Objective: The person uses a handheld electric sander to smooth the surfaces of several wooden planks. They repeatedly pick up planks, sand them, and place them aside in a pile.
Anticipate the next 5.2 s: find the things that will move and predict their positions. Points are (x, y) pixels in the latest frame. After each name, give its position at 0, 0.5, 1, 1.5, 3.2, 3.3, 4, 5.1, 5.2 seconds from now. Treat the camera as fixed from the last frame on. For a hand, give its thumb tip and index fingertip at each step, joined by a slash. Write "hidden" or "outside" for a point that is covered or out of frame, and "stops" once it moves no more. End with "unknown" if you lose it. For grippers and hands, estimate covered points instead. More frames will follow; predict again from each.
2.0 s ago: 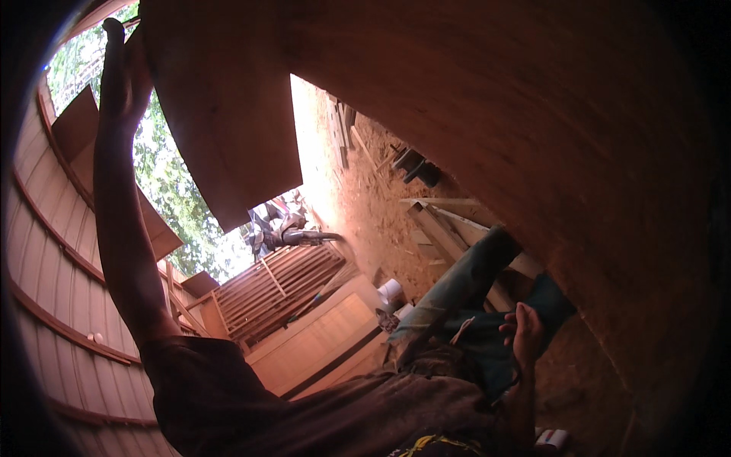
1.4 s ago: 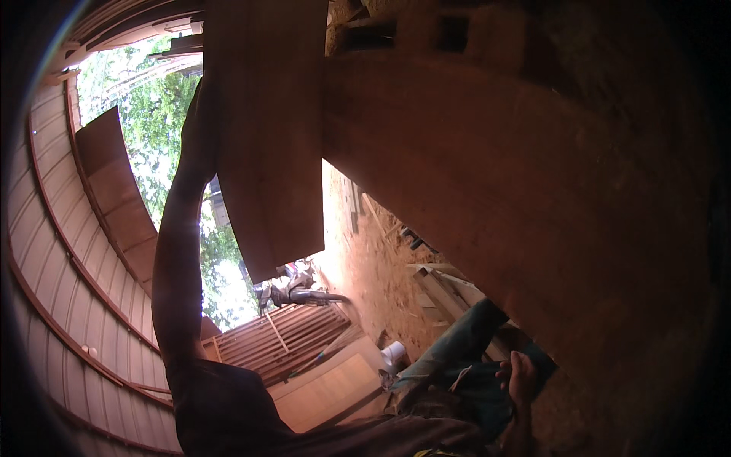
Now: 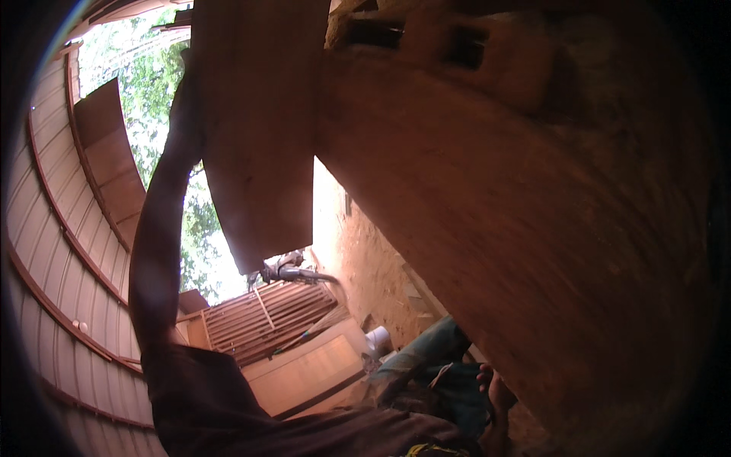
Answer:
narrow pale wooden plank: (228, 97) (223, 99) (227, 101) (211, 90) (117, 226) (150, 188) (149, 203) (198, 163) (217, 147)
wide pale wooden plank: (286, 109) (286, 109) (286, 109) (286, 109) (286, 109) (286, 109) (286, 109) (316, 214) (296, 150)
left hand: (167, 55)/(201, 52) (172, 61)/(218, 54) (212, 94)/(213, 65) (283, 74)/(256, 45) (287, 150)/(245, 95) (277, 178)/(230, 126) (305, 229)/(284, 218) (285, 179)/(281, 161) (307, 160)/(307, 135)
right hand: (497, 360)/(488, 360) (499, 359)/(488, 360) (501, 355)/(493, 356) (510, 356)/(514, 355) outside outside outside (621, 278)/(678, 246) (629, 274)/(691, 233)

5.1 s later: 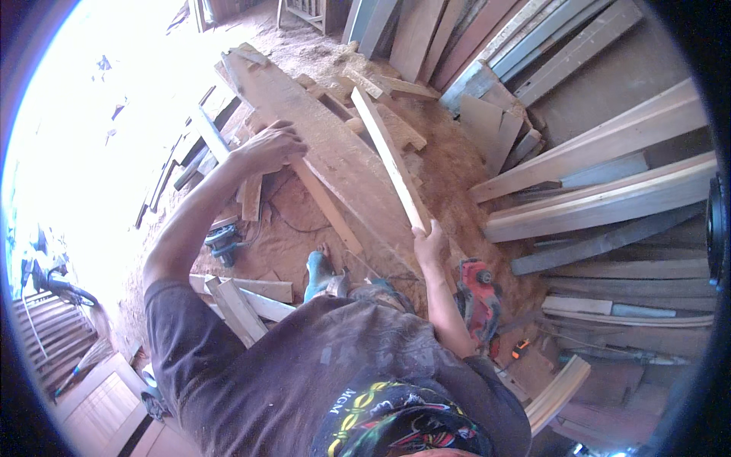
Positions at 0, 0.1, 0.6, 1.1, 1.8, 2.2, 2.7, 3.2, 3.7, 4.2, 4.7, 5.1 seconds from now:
narrow pale wooden plank: (391, 160) (394, 162) (429, 275) (429, 275) (429, 275) (429, 275) (429, 275) (429, 275) (414, 186) (410, 187) (369, 257) (313, 207)
wide pale wooden plank: (314, 189) (315, 155) (332, 160) (316, 129) (317, 123) (312, 130) (319, 145) (326, 172) (344, 161) (343, 163) (399, 262) (399, 262)
left hand: (287, 162)/(304, 154) (306, 161)/(324, 153) (329, 162)/(336, 141) (321, 140)/(346, 152) (310, 129)/(337, 143) (301, 134)/(326, 146) (307, 157)/(328, 168) (350, 207)/(352, 210) (380, 201)/(353, 192) (384, 197)/(348, 183) (398, 279)/(348, 226) (341, 184)/(308, 156)
right hand: (417, 227)/(433, 221) (419, 228)/(436, 219) (365, 254)/(380, 232) (338, 164)/(346, 141) (328, 155)/(334, 120) (319, 164)/(331, 118) (336, 191)/(340, 164) (382, 245)/(380, 221) (436, 236)/(442, 229) (431, 222)/(425, 219) (373, 198)/(357, 213) (302, 170)/(289, 160)

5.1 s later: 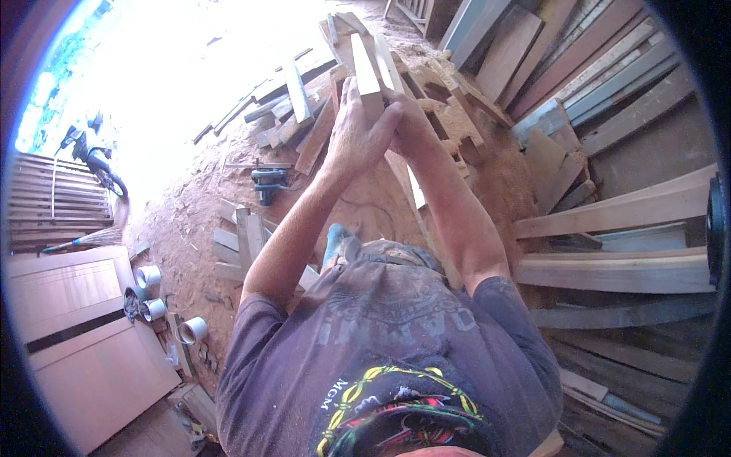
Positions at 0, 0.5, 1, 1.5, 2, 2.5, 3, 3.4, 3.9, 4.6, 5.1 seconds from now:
narrow pale wooden plank: (365, 69) (377, 63) (383, 59) (391, 60) (393, 60) (392, 59) (388, 61) (390, 61) (395, 64) (405, 103) (429, 123)
wide pale wooden plank: (413, 183) (413, 183) (413, 183) (413, 183) (413, 183) (413, 183) (413, 183) (413, 183) (413, 183) (419, 174) (432, 154)
left hand: (395, 109)/(376, 86) (402, 81)/(378, 70) (409, 79)/(387, 70) (419, 78)/(383, 69) (431, 76)/(386, 62) (437, 76)/(382, 60) (427, 77)/(390, 67) (419, 78)/(386, 69) (412, 77)/(383, 71) (422, 137)/(380, 103) (405, 176)/(380, 147)
right hand: (367, 107)/(359, 97) (367, 99)/(362, 90) (373, 86)/(366, 78) (375, 82)/(369, 72) (386, 74)/(383, 67) (387, 71)/(386, 62) (380, 74)/(381, 62) (374, 78)/(377, 62) (365, 84)/(371, 64) (411, 179)/(426, 165) (439, 222)/(450, 210)

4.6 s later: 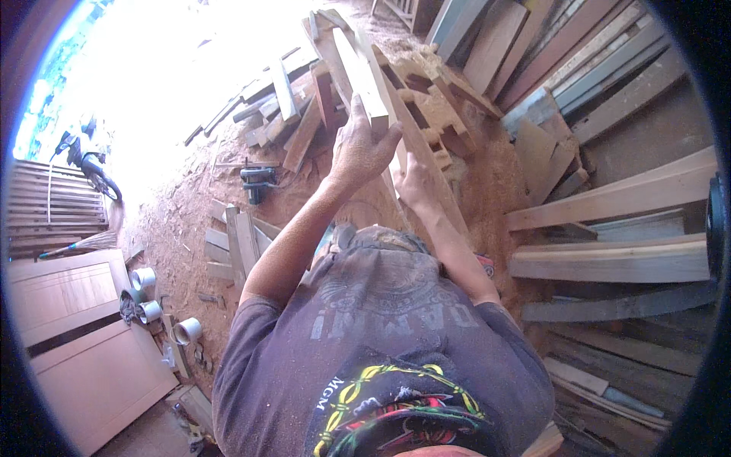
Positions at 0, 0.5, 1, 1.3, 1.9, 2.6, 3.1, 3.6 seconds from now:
narrow pale wooden plank: (359, 78) (362, 97) (349, 87) (358, 92) (360, 99) (358, 82) (361, 72) (375, 90)
wide pale wooden plank: (397, 160) (412, 141) (405, 132) stops
metal try square: hidden hidden (467, 363) (467, 314) (449, 166) (390, 80) (397, 65) (392, 54)
left hand: (398, 121)/(356, 90) (386, 164)/(361, 137) (375, 162)/(362, 142) (376, 176)/(364, 150) (404, 206)/(413, 187) (354, 116)/(355, 104) (361, 103)/(360, 94) (361, 90)/(361, 84)
right hand: (393, 168)/(409, 154) (424, 212)/(435, 200) (480, 344)/(490, 342) (460, 363)/(473, 365) (393, 195)/(420, 174) (368, 134)/(381, 126) (376, 124)/(388, 118) (390, 142)/(398, 128)

